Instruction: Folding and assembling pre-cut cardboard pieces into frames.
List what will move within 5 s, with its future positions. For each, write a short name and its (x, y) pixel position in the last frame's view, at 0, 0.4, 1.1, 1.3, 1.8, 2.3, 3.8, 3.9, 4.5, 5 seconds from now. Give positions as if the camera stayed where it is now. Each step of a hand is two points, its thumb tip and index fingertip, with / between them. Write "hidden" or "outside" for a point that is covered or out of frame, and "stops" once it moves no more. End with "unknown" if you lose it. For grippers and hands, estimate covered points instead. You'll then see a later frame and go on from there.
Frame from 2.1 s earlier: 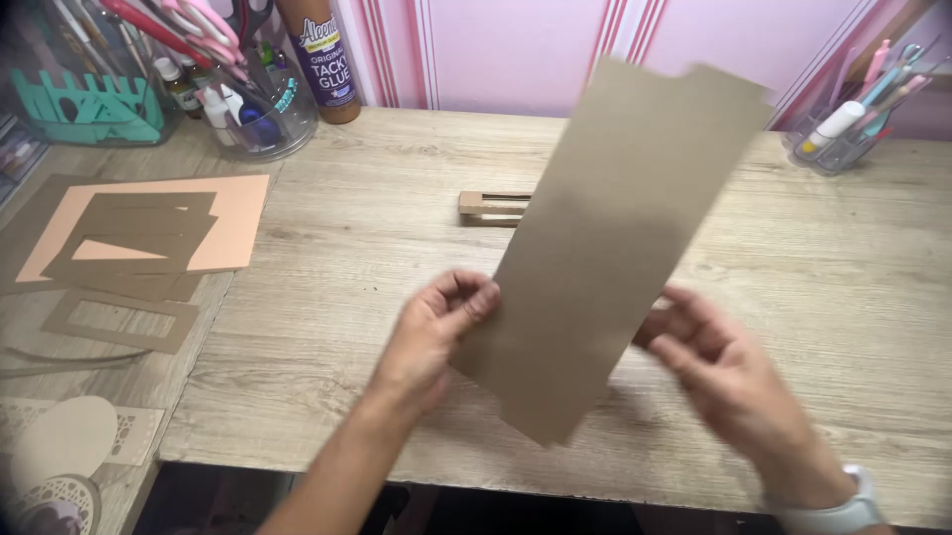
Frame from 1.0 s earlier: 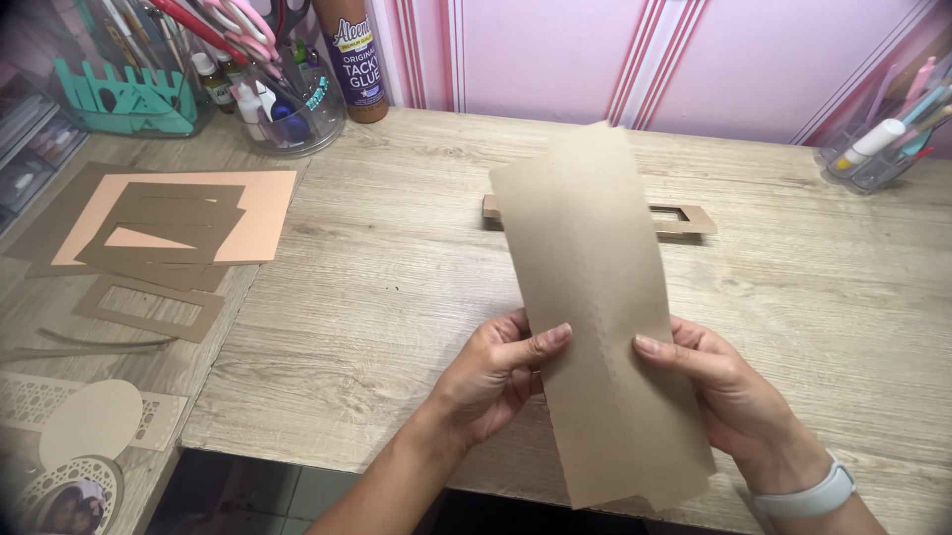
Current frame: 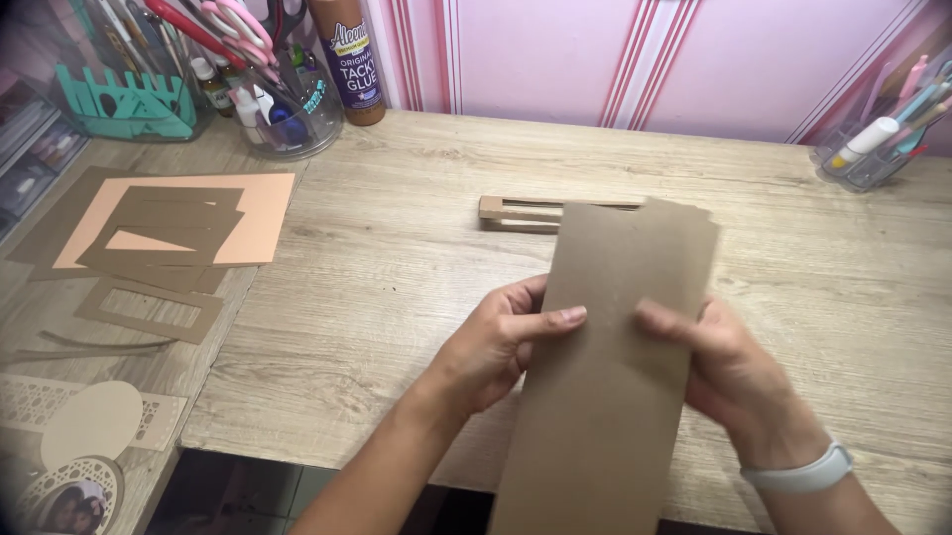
long solid brown cardboard piece with fold lines: (607, 379) (610, 373) (599, 333) (564, 310) (582, 345) (579, 347) (634, 350) (621, 341) (570, 332) (559, 332)
left hand: (579, 317)/(595, 293) (598, 281)/(614, 299) (645, 290)/(638, 248) (630, 307)/(629, 265) (584, 406)/(578, 286) (586, 407)/(588, 315) (548, 328)/(556, 317) (537, 327)/(546, 312) (481, 319)/(493, 306) (461, 318)/(470, 309)
right hand: (641, 311)/(608, 288) (651, 263)/(616, 254) (678, 264)/(666, 245) (718, 268)/(773, 216) (652, 363)/(648, 297) (617, 385)/(612, 302) (583, 333)/(582, 320) (599, 331)/(598, 316) (643, 328)/(646, 327) (681, 338)/(682, 329)

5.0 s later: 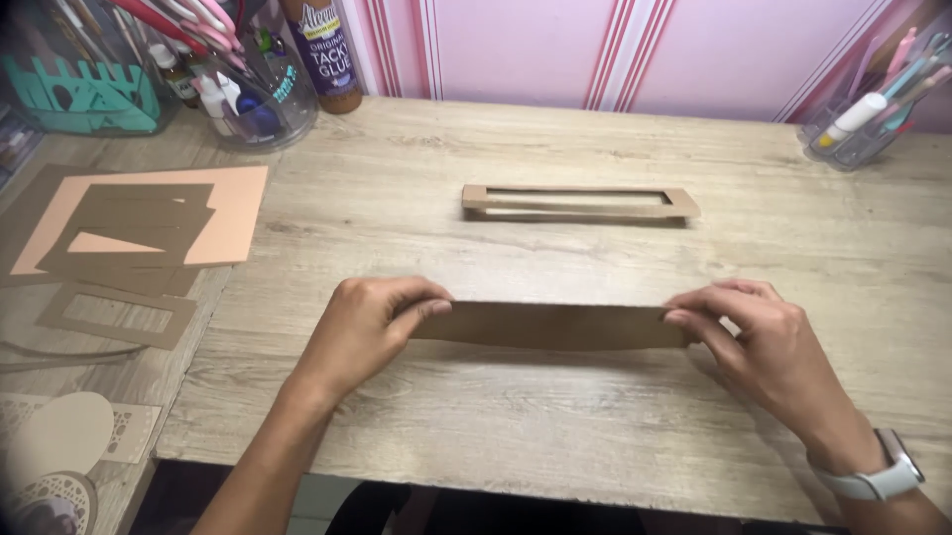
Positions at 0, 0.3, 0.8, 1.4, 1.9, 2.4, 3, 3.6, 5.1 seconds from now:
long solid brown cardboard piece with fold lines: (547, 324) (544, 324) (558, 335) (580, 349) (593, 272) (557, 334) (562, 353) (561, 346) (551, 289)
left hand: (446, 314)/(455, 303) (443, 296)/(447, 292) (551, 316)/(583, 300) (602, 293)/(595, 280) (593, 241)/(556, 194) (555, 359)/(566, 350) (552, 380)/(571, 349) (562, 375)/(559, 382) (602, 293)/(623, 234)
right hand: (671, 326)/(672, 317) (680, 325)/(698, 312) (652, 328)/(650, 329) (686, 307)/(703, 312) (608, 358)/(598, 321) (625, 367)/(604, 353) (638, 402)/(606, 355) (646, 390)/(609, 360) (685, 312)/(711, 212)

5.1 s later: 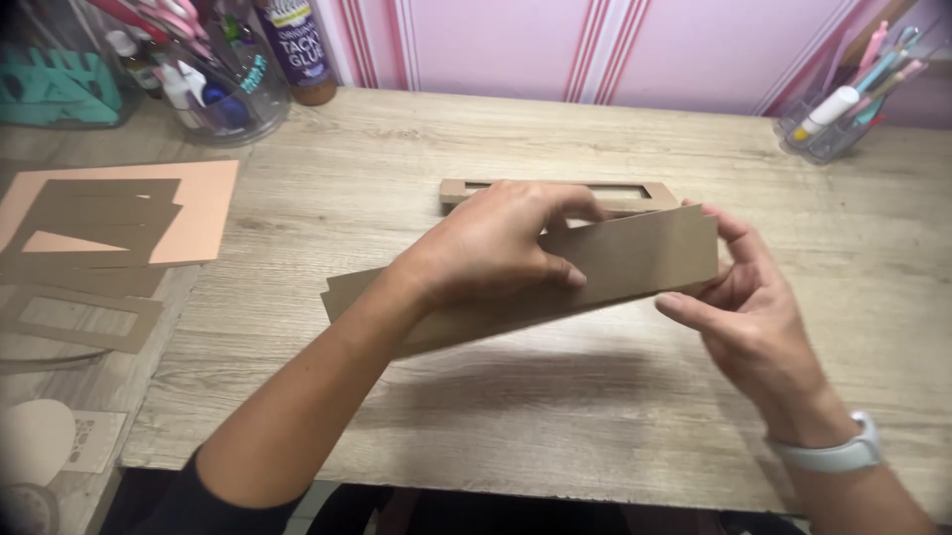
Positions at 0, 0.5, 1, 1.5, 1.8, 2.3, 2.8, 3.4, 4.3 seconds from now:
long solid brown cardboard piece with fold lines: (528, 282) (524, 277) (516, 310) (517, 323) (516, 322) (541, 319) (541, 329) (558, 315) (585, 296)
left hand: (578, 286)/(600, 227) (608, 297)/(616, 240) (601, 287)/(567, 310) (592, 309)/(571, 315) (592, 313)/(580, 313) (580, 328)/(572, 280) (543, 348)/(546, 291) (561, 332)/(574, 305) (550, 314)/(569, 275)
right hand: (661, 304)/(687, 204) (633, 290)/(688, 192) (645, 286)/(632, 268) (634, 308)/(622, 303) (626, 309)/(623, 310) (649, 301)/(649, 288) (649, 322)/(639, 300) (589, 313)/(587, 306) (587, 302)/(577, 286)

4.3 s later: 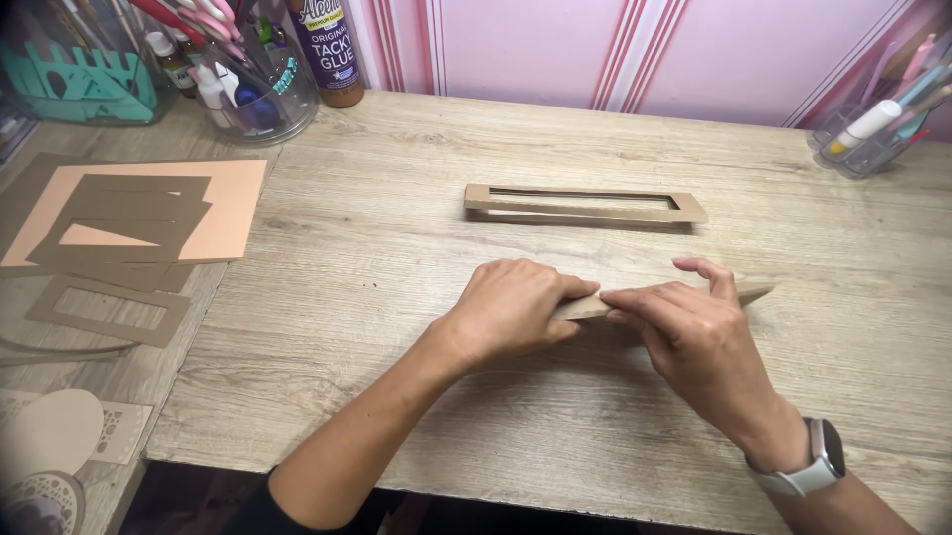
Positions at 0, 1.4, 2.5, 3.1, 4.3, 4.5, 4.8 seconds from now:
long solid brown cardboard piece with fold lines: (613, 309) (649, 299) (594, 304) (599, 319) (588, 323) (595, 296) (579, 317)
left hand: (576, 325)/(596, 286) (595, 291)/(598, 275) (525, 279)/(534, 275) (495, 277)/(499, 281) (526, 352)/(530, 283) (533, 333)/(525, 266) (540, 309)/(518, 308)
right hand: (615, 315)/(606, 299) (644, 288)/(631, 276) (642, 297)/(645, 286) (733, 318)/(732, 322) (640, 362)/(648, 305) (665, 349)/(687, 238) (642, 350)/(671, 310)

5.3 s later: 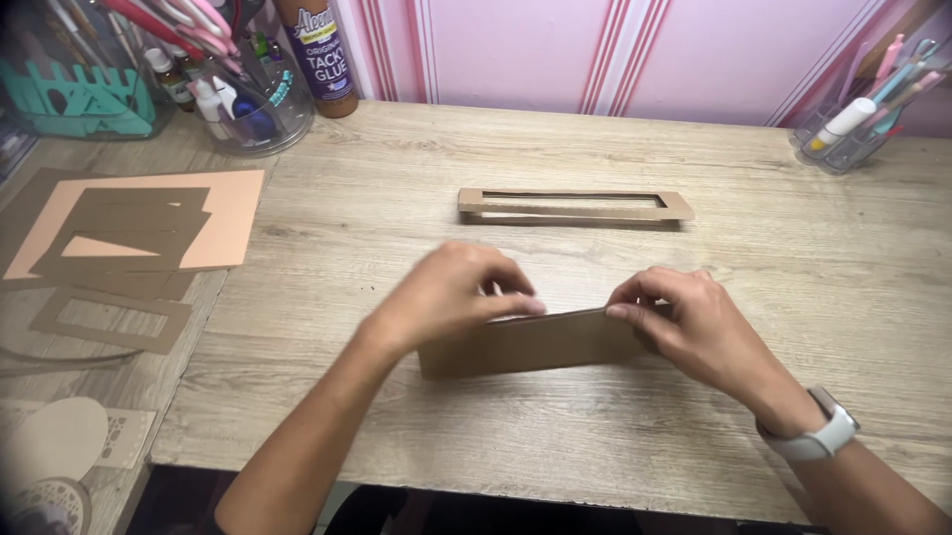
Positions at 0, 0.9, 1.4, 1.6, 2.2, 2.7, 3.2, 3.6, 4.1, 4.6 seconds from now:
long solid brown cardboard piece with fold lines: (553, 342) (572, 330) (573, 331) (571, 329) (568, 322) (568, 322) (579, 319) (585, 315) stops
left hand: (542, 314)/(537, 299) (547, 351)/(561, 355) (564, 346)/(559, 359) (570, 350)/(561, 359) (610, 350)/(595, 350) (600, 357)/(586, 348) (523, 343)/(523, 347) (511, 349)/(504, 345) (481, 349)/(480, 346) (467, 353)/(484, 327)
right hand: (612, 311)/(610, 305) (611, 367)/(605, 360) (606, 376)/(610, 359) (631, 370)/(640, 360) (651, 368)/(655, 355) (671, 360)/(667, 352) (591, 354)/(589, 341) (553, 343)/(552, 334) (517, 341)/(521, 333) (520, 336)/(523, 328)

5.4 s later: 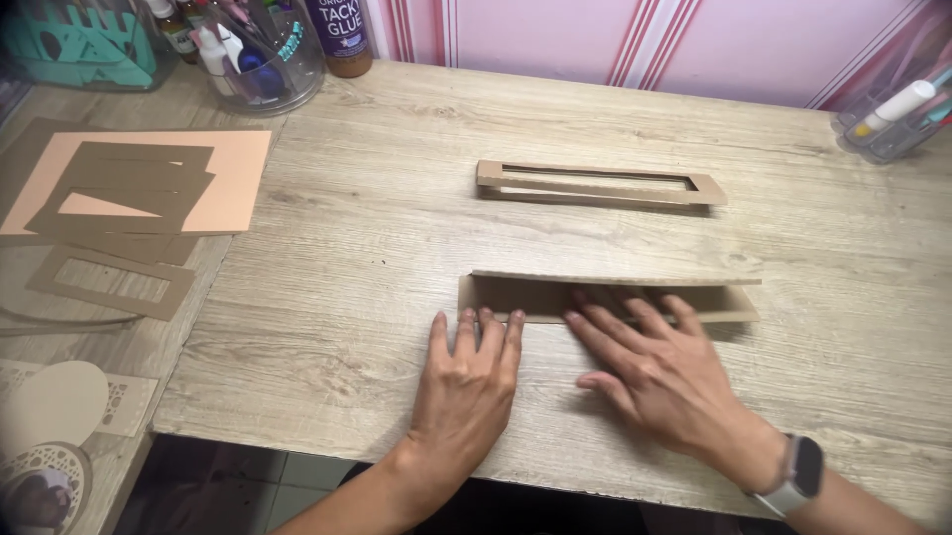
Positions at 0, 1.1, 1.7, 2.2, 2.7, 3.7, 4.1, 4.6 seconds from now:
long solid brown cardboard piece with fold lines: (610, 299) (621, 252) (654, 230) (702, 251) (701, 361) (561, 251) (526, 280) (523, 282)
left hand: (499, 364)/(516, 308) (528, 289)/(530, 294) (562, 292)/(565, 275) (546, 318)/(536, 261) (600, 241)/(590, 217) (397, 218)/(334, 175) (625, 261)/(625, 239) (643, 265)/(668, 221)
right hand: (581, 382)/(569, 313) (793, 305)/(859, 245) (669, 258)/(661, 212) (795, 214)/outside (619, 265)/(613, 243) (704, 263)/(729, 220) (667, 261)/(708, 227) (664, 252)/(686, 228)

